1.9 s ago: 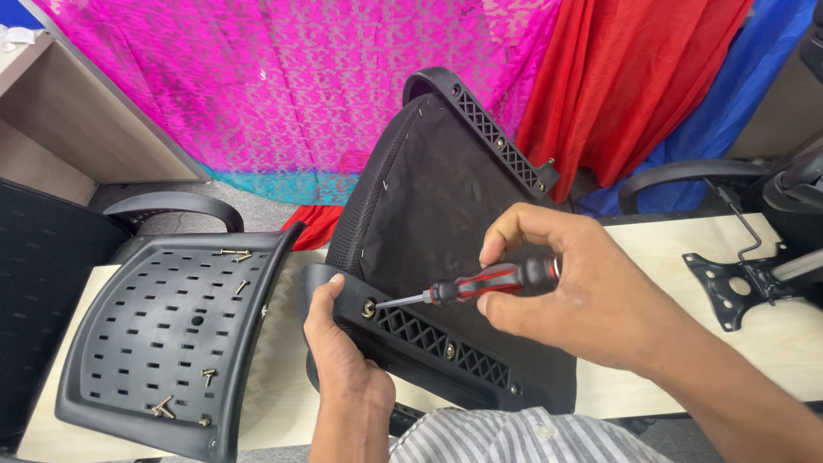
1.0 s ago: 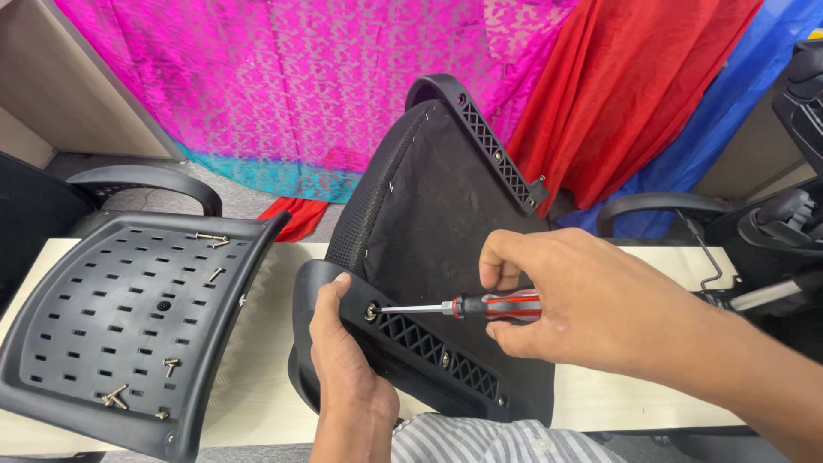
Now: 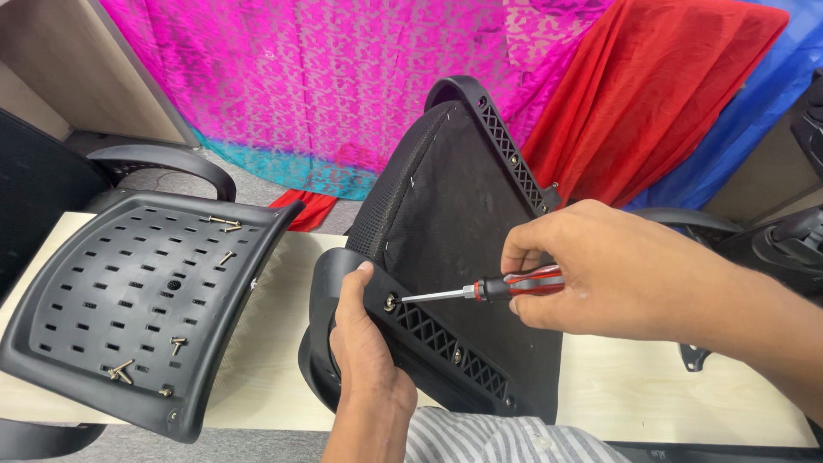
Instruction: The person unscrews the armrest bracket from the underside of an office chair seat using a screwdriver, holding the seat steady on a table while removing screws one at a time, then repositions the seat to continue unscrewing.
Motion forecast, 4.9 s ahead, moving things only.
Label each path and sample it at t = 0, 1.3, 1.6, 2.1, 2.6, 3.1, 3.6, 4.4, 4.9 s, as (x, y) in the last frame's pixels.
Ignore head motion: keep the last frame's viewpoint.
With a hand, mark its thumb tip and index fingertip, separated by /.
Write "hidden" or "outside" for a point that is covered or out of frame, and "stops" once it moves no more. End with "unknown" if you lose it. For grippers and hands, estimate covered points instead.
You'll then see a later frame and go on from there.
red and black screwdriver: (495, 288) (533, 274) (549, 279) (564, 265) (563, 228) (555, 233) (562, 222) (555, 230) (548, 219)
black chair seat with armrests: (457, 251) (468, 237) (484, 234) stops
left hand: (359, 260)/(386, 277) (385, 232)/(393, 235) (406, 214)/(408, 228) (417, 219)/(406, 227) (411, 240)/(412, 261) (415, 238)/(416, 264) (414, 242)/(410, 261) (404, 246)/(409, 270) (400, 242)/(410, 272)
right hand: (521, 311)/(523, 286) (550, 313)/(563, 276) (553, 299)/(571, 298) (579, 281)/(562, 270) (599, 252)/(575, 223) (580, 252)/(574, 212) (615, 210)/(607, 180) (648, 213)/(664, 167) (594, 191)/(638, 158)

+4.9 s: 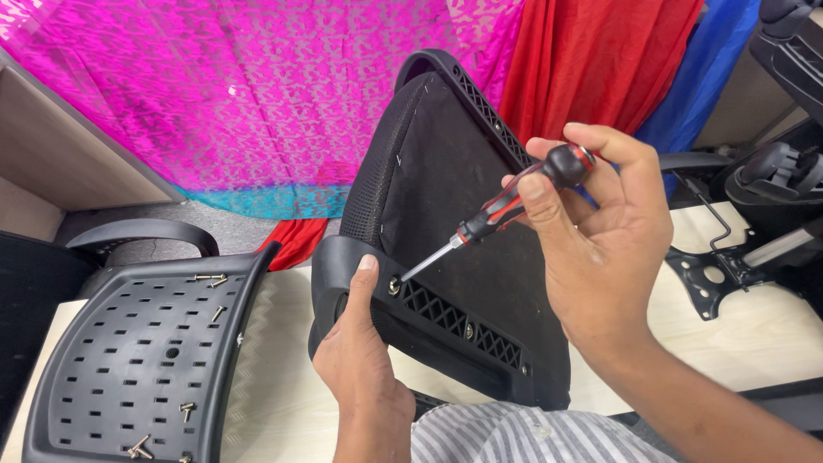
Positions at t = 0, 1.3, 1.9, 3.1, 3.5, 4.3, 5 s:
red and black screwdriver: (495, 215) (499, 270) (501, 251) (499, 259) (484, 274) (489, 240) (486, 267)
right hand: (531, 180)/(571, 137) (567, 244)/(601, 275) (567, 222)/(566, 202) (562, 246)/(584, 236) (528, 210)/(590, 264) (540, 243)/(525, 180) (538, 247)/(580, 265)

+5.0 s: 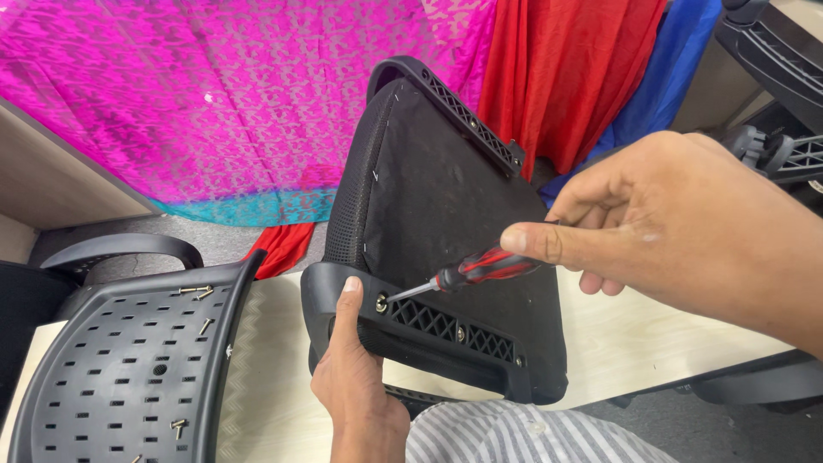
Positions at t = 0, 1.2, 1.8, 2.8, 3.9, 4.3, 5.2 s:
red and black screwdriver: (476, 270) (467, 258) (463, 268) (428, 274) (413, 277) (441, 248) (428, 298)
black chair seat with armrests: (440, 229) (440, 234) (437, 239) (428, 244) (425, 243) (438, 238) (436, 239)
left hand: (353, 285)/(368, 300) (362, 279)/(374, 292) (361, 279)/(376, 295) (352, 286)/(372, 303) (341, 291)/(362, 287) (357, 283)/(376, 279) (355, 280)/(372, 288)
right hand: (526, 248)/(567, 264) (477, 287)/(481, 244) (450, 266)/(486, 293) (450, 271)/(482, 273) (464, 281)/(438, 256) (449, 238)/(465, 244) (468, 319)/(437, 293)

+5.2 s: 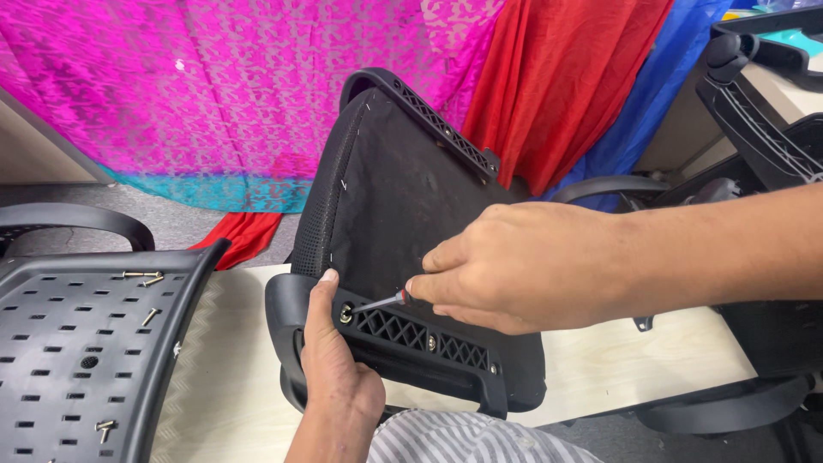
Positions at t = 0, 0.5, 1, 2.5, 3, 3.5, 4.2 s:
red and black screwdriver: (406, 296) (414, 290) (419, 300) (500, 344) (504, 289) (482, 319) (386, 347)
black chair seat with armrests: (414, 238) (419, 244) (415, 253) (413, 306) (416, 274) (398, 276) (405, 283)
left hand: (327, 274)/(344, 285) (344, 276)/(357, 295) (330, 297)/(345, 303) (392, 404)/(407, 406) (403, 341)/(397, 342) (405, 352)/(400, 360) (408, 351)/(407, 365)
right hand: (447, 319)/(416, 291) (424, 289)/(418, 282) (435, 301)/(437, 298) (520, 356)/(511, 349) (530, 307)/(513, 294) (494, 336)/(481, 308) (393, 347)/(375, 324)

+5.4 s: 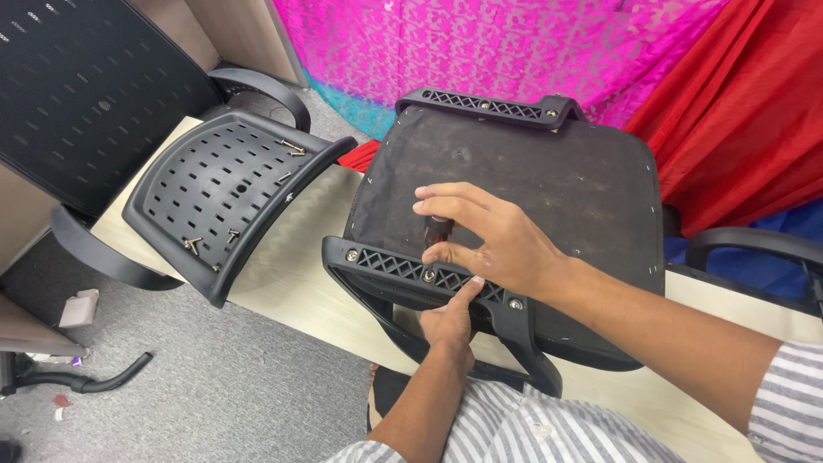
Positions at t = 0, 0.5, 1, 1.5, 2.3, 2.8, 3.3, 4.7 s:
red and black screwdriver: (437, 231) (434, 233) (447, 237) (458, 240) (434, 228) (428, 216) (428, 213) (434, 243)
left hand: (481, 280)/(474, 288) (485, 280)/(475, 284) (485, 283)/(477, 292) (479, 286)/(477, 300) (473, 286)/(477, 304) (474, 289)/(479, 308) (473, 287)/(476, 307) (481, 280)/(477, 300)
right hand: (428, 259)/(421, 209) (436, 248)/(433, 228) (447, 242)/(448, 210) (475, 245)/(451, 219) (437, 246)/(424, 204) (420, 228)/(411, 194) (413, 234)/(440, 208) (451, 243)/(440, 230)

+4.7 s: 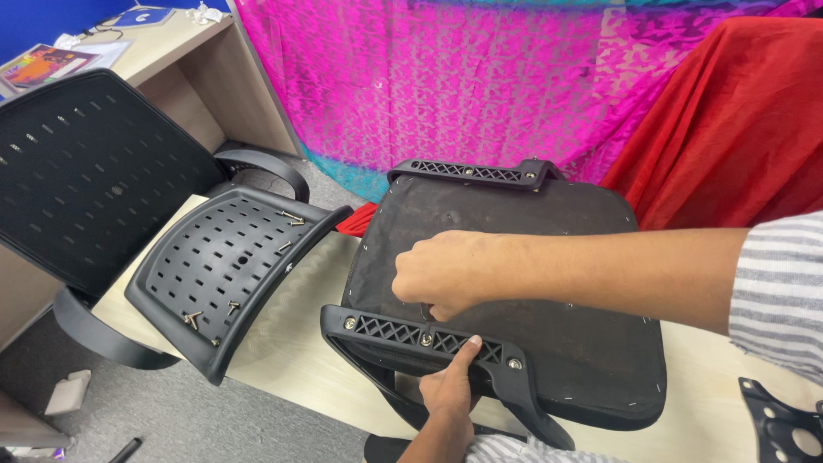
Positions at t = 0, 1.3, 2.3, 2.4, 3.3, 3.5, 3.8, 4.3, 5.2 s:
red and black screwdriver: (427, 310) (435, 296) (419, 319) (420, 304) (429, 304) (432, 295) (440, 291) (427, 295) (431, 284)
left hand: (477, 341)/(476, 361) (488, 333)/(478, 347) (484, 335)/(479, 345) (485, 336)/(478, 343) (483, 329)/(482, 343) (486, 330)/(487, 349) stops
right hand: (443, 309)/(432, 296) (445, 296)/(445, 279) (430, 314)/(426, 306) (432, 310)/(425, 299) (449, 297)/(440, 288) (453, 295)/(446, 291) (450, 289)/(459, 272) (440, 291)/(433, 284) (449, 285)/(424, 266)

